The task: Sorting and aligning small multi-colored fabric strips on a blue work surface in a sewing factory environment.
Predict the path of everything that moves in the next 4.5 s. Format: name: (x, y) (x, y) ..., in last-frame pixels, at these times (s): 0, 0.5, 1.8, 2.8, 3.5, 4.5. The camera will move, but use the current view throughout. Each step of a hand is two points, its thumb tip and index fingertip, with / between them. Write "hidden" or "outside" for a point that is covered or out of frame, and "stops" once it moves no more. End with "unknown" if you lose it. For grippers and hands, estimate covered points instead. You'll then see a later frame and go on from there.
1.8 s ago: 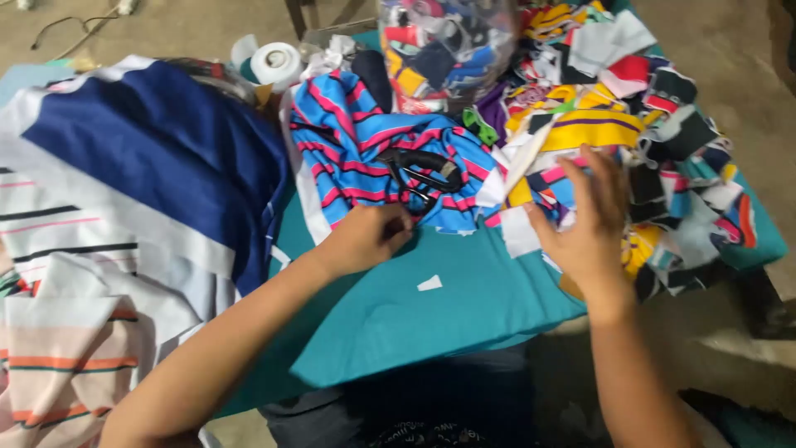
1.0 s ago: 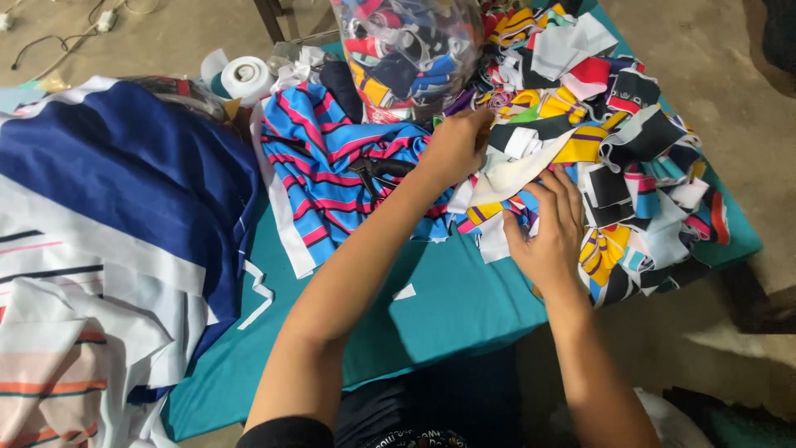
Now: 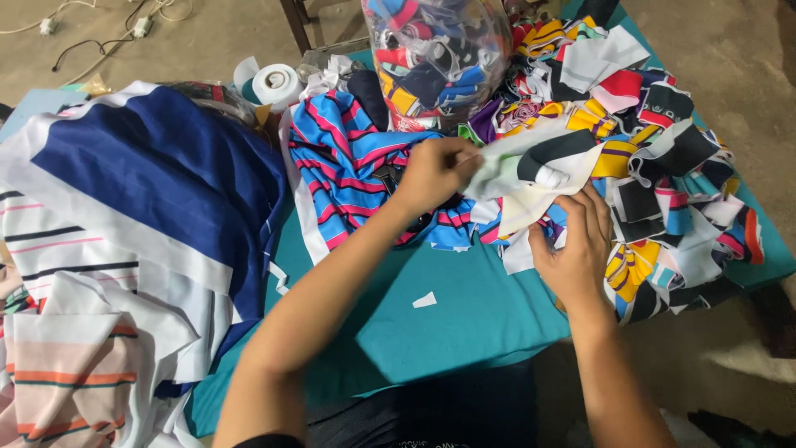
green, black and white striped fabric strip: (504, 164) (356, 192) (340, 266) (374, 225) (343, 213) (365, 252)
left hand: (478, 160)/(486, 154) (212, 160)/(230, 191) (373, 246)/(376, 232) (355, 239)/(359, 226) (315, 218)/(302, 185) (335, 225)/(334, 209)
right hand: (537, 220)/(554, 200) (534, 215)/(552, 196) (363, 257)/(362, 228) (426, 172)/(422, 184) (389, 205)/(391, 204) (387, 201)/(354, 178)

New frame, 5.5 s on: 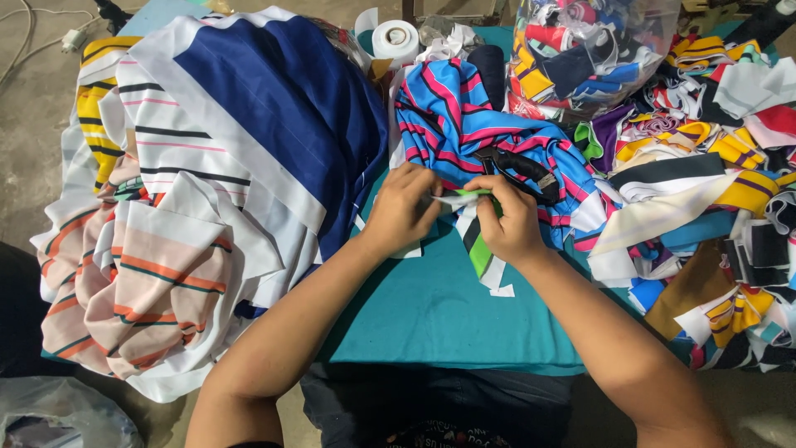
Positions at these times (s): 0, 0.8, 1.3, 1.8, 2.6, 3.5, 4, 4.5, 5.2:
green, black and white striped fabric strip: (468, 224) (478, 236) (488, 223) (454, 218) (475, 222) (450, 227) (439, 209) (427, 212) (463, 232)
left hand: (439, 200)/(438, 195) (452, 219)/(456, 215) (437, 209)/(447, 193) (414, 177)/(407, 172) (455, 211)/(435, 230) (433, 200)/(429, 225) (388, 171)/(403, 198) (352, 153)/(377, 150) (450, 203)/(444, 206)
right hand: (484, 194)/(465, 191) (485, 209)/(465, 176) (512, 193)/(497, 166) (480, 199)/(451, 203) (481, 225)/(467, 218) (444, 224)/(437, 213) (448, 220)/(441, 226) (439, 224)/(430, 223) (452, 221)/(455, 225)

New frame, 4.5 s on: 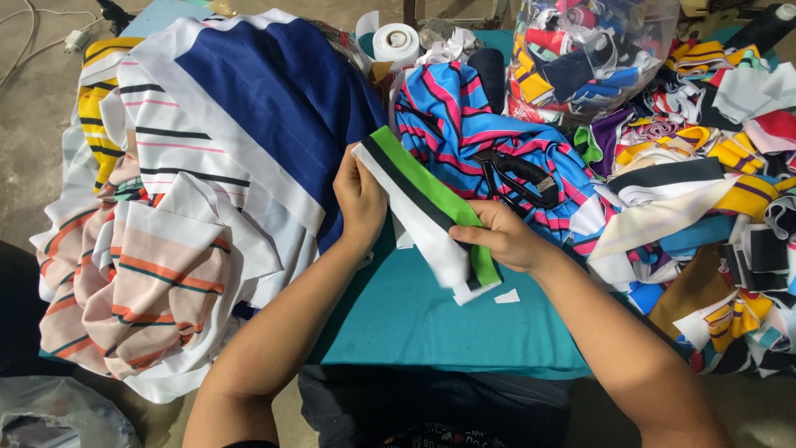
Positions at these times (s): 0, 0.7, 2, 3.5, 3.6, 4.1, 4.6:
green, black and white striped fabric strip: (429, 214) (465, 234) (463, 224) (447, 236) (445, 233) (421, 214) (453, 203)
left hand: (355, 155)/(380, 152) (452, 205)/(446, 208) (439, 188)/(443, 193) (428, 207)/(447, 206) (425, 198)/(440, 202) (411, 178)/(421, 176) (448, 209)/(455, 197)
right hand: (441, 226)/(432, 225) (454, 223)/(457, 227) (458, 221)/(460, 219) (553, 212)/(530, 212) (527, 200)/(506, 197) (460, 233)/(456, 230) (481, 197)/(468, 195)

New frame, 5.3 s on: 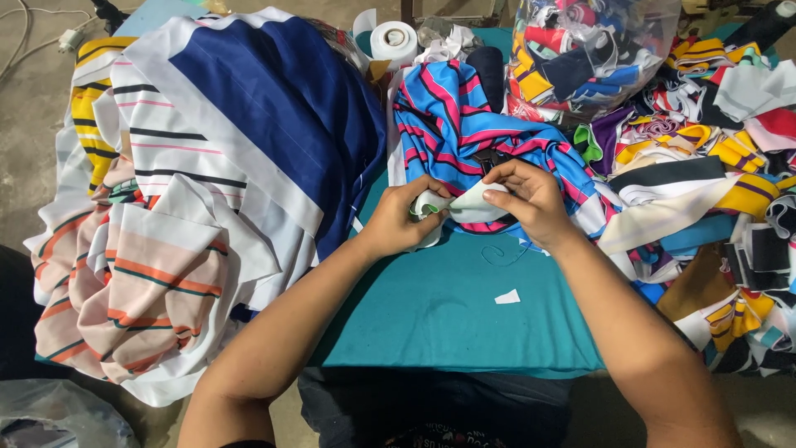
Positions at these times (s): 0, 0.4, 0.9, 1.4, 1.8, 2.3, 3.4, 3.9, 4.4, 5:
green, black and white striped fabric strip: (460, 205) (451, 203) (448, 199) (454, 199) (453, 228) (443, 216) (450, 220) (451, 223) (449, 234) (474, 199)
left hand: (445, 215)/(449, 198) (434, 198)/(443, 186) (429, 182)/(443, 175) (449, 194)/(429, 224) (458, 241)/(460, 247) (448, 194)/(427, 232) (455, 208)/(457, 205) (459, 212)/(446, 209) (460, 209)/(446, 217) (459, 220)/(457, 214)
right hand: (483, 193)/(484, 180) (484, 182)/(485, 173) (495, 179)/(491, 185) (483, 181)/(476, 184) (476, 190)/(468, 190) (473, 192)/(466, 191) (468, 199)/(464, 196) (458, 225)/(458, 211) (464, 218)/(469, 221) (526, 158)/(517, 165)

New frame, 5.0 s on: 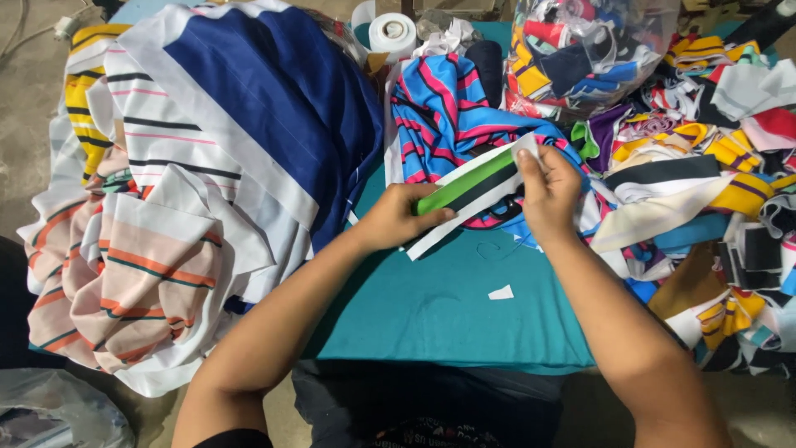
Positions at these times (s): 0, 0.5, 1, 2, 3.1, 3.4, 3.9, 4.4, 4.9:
green, black and white striped fabric strip: (473, 194) (469, 191) (461, 185) (445, 175) (439, 249) stops
small white fabric scrap: (500, 292) (500, 292) (500, 292) (500, 292) (500, 292) (499, 298) (508, 205) (489, 37) (489, 37)
left hand: (457, 214)/(455, 208) (400, 243)/(405, 242) (386, 209)/(381, 201) (378, 189)/(369, 187) (370, 237)/(373, 216) (371, 237)/(376, 218) (369, 240)/(374, 222) (368, 241)/(373, 225) (370, 229)/(376, 222)
right hand: (525, 154)/(516, 161) (550, 142)/(540, 153) (546, 142)/(535, 147) (529, 149)/(522, 157) (496, 299)/(488, 286) (495, 301)/(491, 304) (518, 197)/(514, 194) (480, 149)/(480, 128) (507, 243)/(502, 222)

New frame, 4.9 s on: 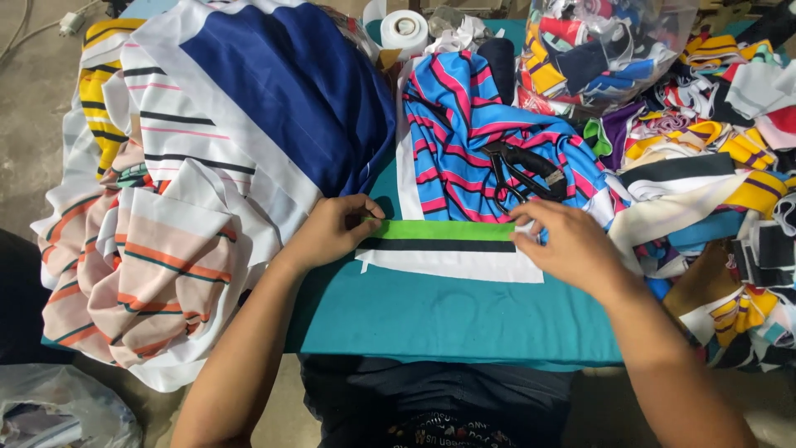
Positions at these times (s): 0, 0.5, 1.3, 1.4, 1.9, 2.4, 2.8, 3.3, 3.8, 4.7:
green, black and white striped fabric strip: (448, 248) (448, 251) (450, 256) (451, 256) (452, 267) (468, 262) (475, 264) (471, 269) stops
left hand: (381, 226)/(386, 218) (379, 236)/(385, 226) (385, 244)/(393, 231) (382, 249)/(393, 228) (374, 258)/(385, 238) (440, 265)/(447, 231) (480, 249)/(484, 239) (477, 257)/(479, 256) stops
right hand: (517, 240)/(512, 220) (516, 247)/(510, 225) (524, 261)/(517, 249) (524, 263)/(519, 250) (535, 267)/(526, 258) (512, 248)/(500, 236) (523, 246)/(514, 234) (525, 268)/(521, 263) (503, 284)/(519, 252) (536, 295)/(530, 262)

